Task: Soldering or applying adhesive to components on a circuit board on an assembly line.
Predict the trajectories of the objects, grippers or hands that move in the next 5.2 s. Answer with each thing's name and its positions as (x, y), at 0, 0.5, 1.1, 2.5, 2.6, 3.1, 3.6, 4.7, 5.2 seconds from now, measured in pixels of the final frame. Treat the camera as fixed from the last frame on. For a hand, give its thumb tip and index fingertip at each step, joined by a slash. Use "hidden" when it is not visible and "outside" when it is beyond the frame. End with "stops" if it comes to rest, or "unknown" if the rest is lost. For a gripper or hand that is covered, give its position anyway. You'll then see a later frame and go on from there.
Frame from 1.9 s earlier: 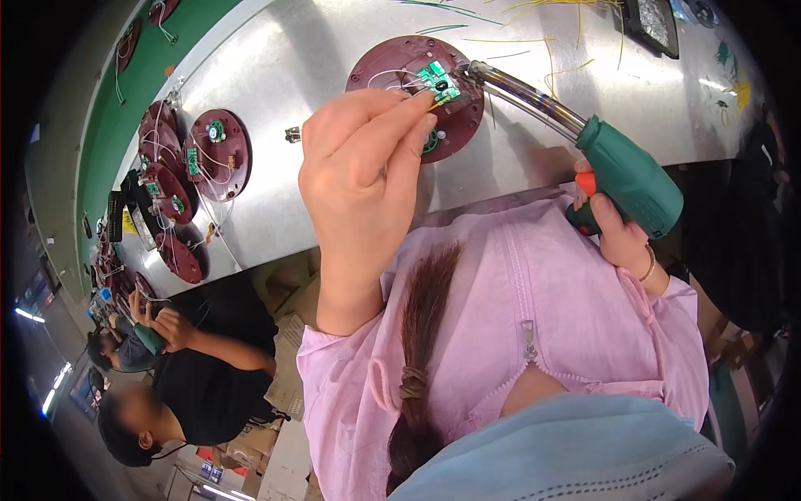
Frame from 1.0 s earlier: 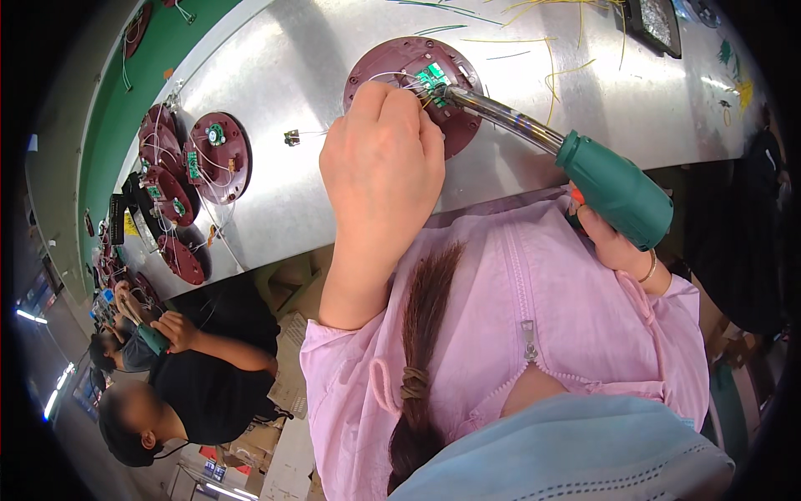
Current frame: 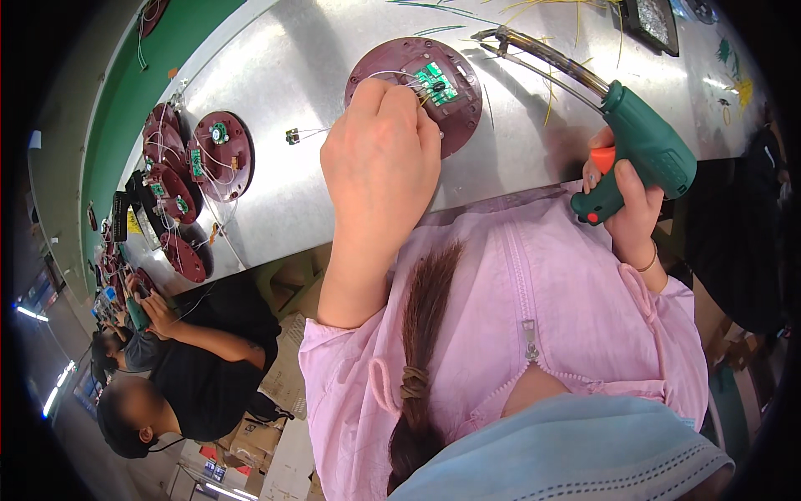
green soldering gun: (641, 138) (637, 113) (651, 88) (653, 86) stops
maroon disc with circuit board: (413, 98) (413, 98) (384, 60) hidden hidden hidden hidden hidden hidden
maroon disc with circuit board: (222, 155) (222, 155) (222, 155) (222, 155) (222, 155) (222, 155) (222, 155) (244, 126) (409, 117)
left hand: (412, 114)/(410, 113) (412, 115)/(403, 115) (392, 70)/(357, 20) outside outside outside outside (233, 101)/(213, 112) (436, 139)/(434, 64)
right hand: (618, 164)/(611, 126) (638, 139)/(599, 118) (659, 113)/(628, 92) (656, 100)/(629, 89) unknown

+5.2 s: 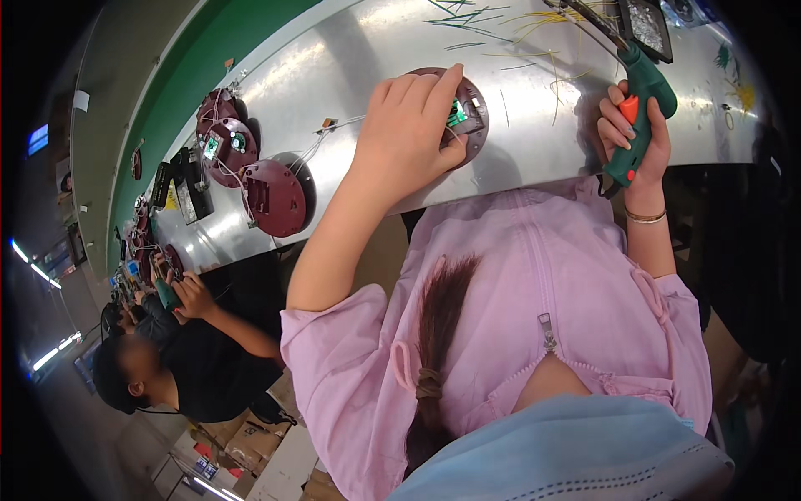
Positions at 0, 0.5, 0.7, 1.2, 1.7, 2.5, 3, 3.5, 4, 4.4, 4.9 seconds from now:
green soldering gun: (645, 83) (649, 84) (649, 82) (649, 83) (645, 79) (645, 82) (587, 41) (514, 38) (509, 57) (539, 76) (601, 181)
maroon disc with circuit board: (438, 118) (438, 118) (438, 118) (438, 118) (438, 118) (438, 118) (434, 119) (423, 130) (433, 131) (436, 136) (437, 136)
maroon disc with circuit board: (274, 198) (276, 194) (270, 197) (249, 163) (212, 169) (295, 102) stops
left hand: (459, 135)/(458, 71) (308, 196)/(255, 187) (309, 204)/(268, 190) (235, 201)/(223, 180) (210, 215)/(193, 194) (402, 129)/(394, 101) (425, 125)/(421, 115) (441, 120)/(435, 115) (446, 122)/(443, 116) (437, 129)/(434, 123) (428, 126)/(426, 128)
right hand: (654, 101)/(622, 87) (658, 107)/(627, 89) (657, 102)/(626, 87) (656, 103)/(626, 88) (654, 101)/(622, 86) (653, 102)/(622, 88) (599, 62)/(553, 54) (520, 59)/(487, 59) (525, 92)/(473, 85) (535, 108)/(503, 88) (583, 204)/(565, 176)

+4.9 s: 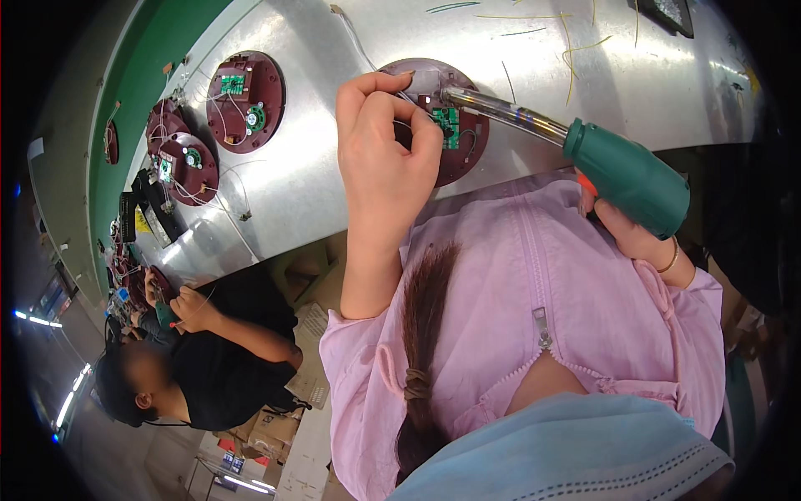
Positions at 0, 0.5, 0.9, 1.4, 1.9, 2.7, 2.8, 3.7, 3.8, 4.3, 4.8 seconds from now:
green soldering gun: (619, 172) (617, 170) (618, 170) (622, 164) (629, 155) (650, 150) (652, 152) (639, 155) (634, 160) (614, 162) (612, 165)
left hand: (415, 111)/(413, 114) (418, 110)/(413, 115) (416, 111)/(411, 115) (420, 111)/(413, 115) (423, 114)/(412, 103) (436, 153)/(439, 130) (437, 151)/(454, 133) (404, 114)/(398, 111) (404, 110)/(404, 105) (403, 108)/(399, 104) (402, 108)/(396, 106)
right hand: (599, 195)/(580, 163) (584, 201)/(583, 164) (585, 204)/(582, 166) (595, 196)/(578, 161) (600, 186)/(586, 151) (626, 179)/(611, 141) (628, 178)/(611, 137) (608, 187)/(595, 154) (599, 192)/(589, 166) (586, 192)/(573, 171) (583, 194)/(572, 173)

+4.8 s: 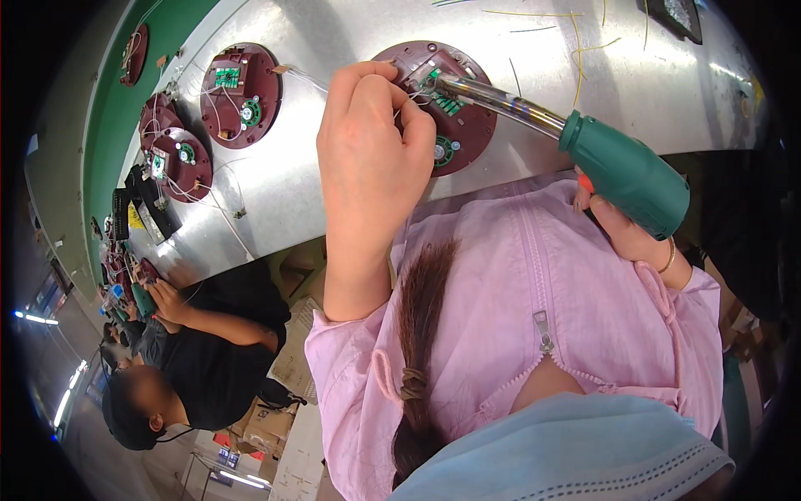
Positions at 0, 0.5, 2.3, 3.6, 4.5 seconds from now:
green soldering gun: (617, 168) (635, 159) hidden (641, 106) (730, 179)
maroon disc with circuit board: (431, 108) hidden (450, 107) stops
thin yellow and green wires: hidden hidden outside (540, 151) hidden
right hand: (586, 196)/(576, 174) (598, 191)/(586, 162) unknown

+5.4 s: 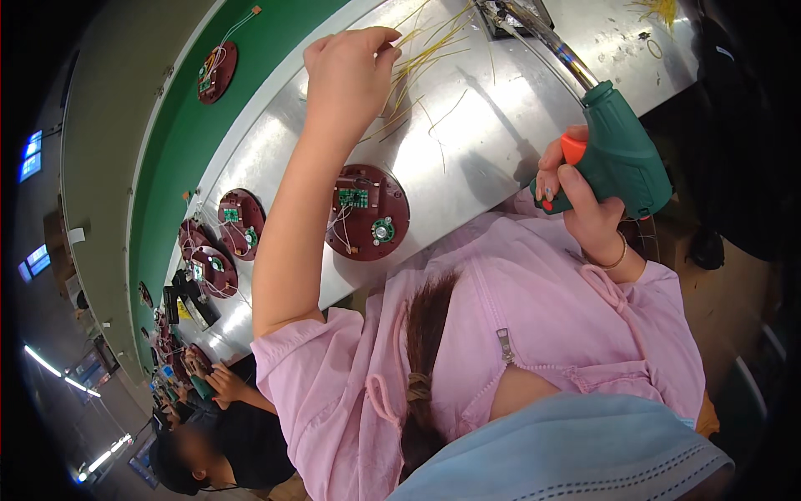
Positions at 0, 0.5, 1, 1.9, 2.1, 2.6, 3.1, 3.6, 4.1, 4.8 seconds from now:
green soldering gun: (619, 144) (611, 146) (544, 103) (515, 171) (499, 175) (483, 158) (430, 127) (521, 197) (529, 212) (510, 219)
thin yellow and green wires: (400, 45) (380, 44) (450, 150) (441, 211) (438, 215) (418, 256) (360, 227) (353, 212) stops
left hand: (393, 51)/(388, 48) (374, 55)/(364, 33) (439, 168)/(441, 162) (433, 224)/(436, 213) (427, 227)/(431, 224) (407, 262)/(414, 258) (360, 237)/(356, 235) (351, 223)/(348, 225) stops
right hand: (563, 170)/(566, 123) (555, 173)/(555, 124) (481, 162)/(481, 98) (452, 211)/(446, 191) (451, 210)/(453, 209) (452, 236)/(432, 187) (412, 168)/(390, 148) (494, 233)/(476, 189) (506, 238)/(488, 216) (490, 247)/(479, 213)

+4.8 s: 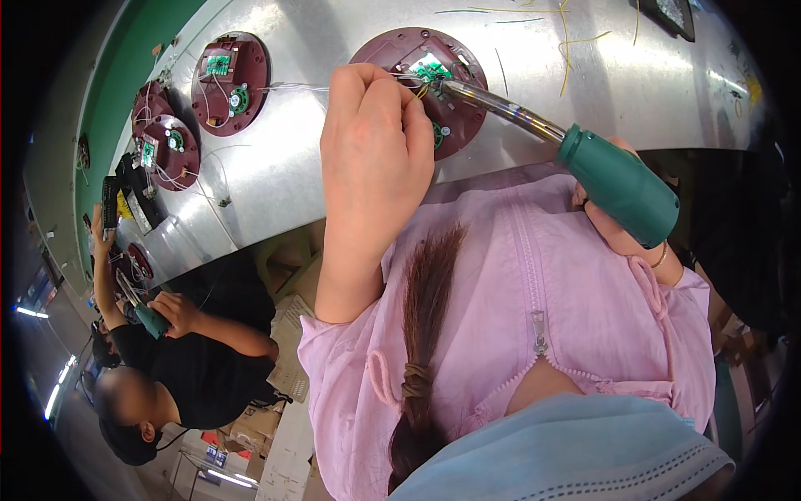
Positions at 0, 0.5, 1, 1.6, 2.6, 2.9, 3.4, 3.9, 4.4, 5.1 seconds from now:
green soldering gun: (612, 179) (629, 168) (633, 165) (613, 176) (623, 171) (633, 159) (655, 157) (678, 151) (675, 157) (673, 155)
maroon disc with circuit board: (417, 94) (417, 94) (417, 94) (417, 94) (417, 94) (417, 94) (414, 94) (295, 51) outside hidden
maroon disc with circuit board: (230, 84) (230, 84) (230, 84) (230, 84) (230, 84) (230, 84) (230, 84) (230, 84) (230, 84) (252, 76)
thin yellow and green wires: (422, 91) (422, 92) (424, 92) (427, 93) (428, 90) (430, 92) (392, 108) hidden hidden hidden
left hand: (412, 103)/(405, 106) (412, 102)/(404, 104) (410, 104)/(407, 97) (417, 111)/(410, 111) (418, 105)/(411, 102) (422, 102)/(412, 99) (400, 117)/(363, 45) (305, 61)/(242, 14) unknown
right hand: (578, 199)/(577, 157) (593, 194)/(578, 163) (594, 190)/(583, 168) (577, 203)/(577, 165) (581, 197)/(577, 168) (595, 186)/(582, 156) (622, 179)/(611, 144) (645, 170)/(640, 125) stops

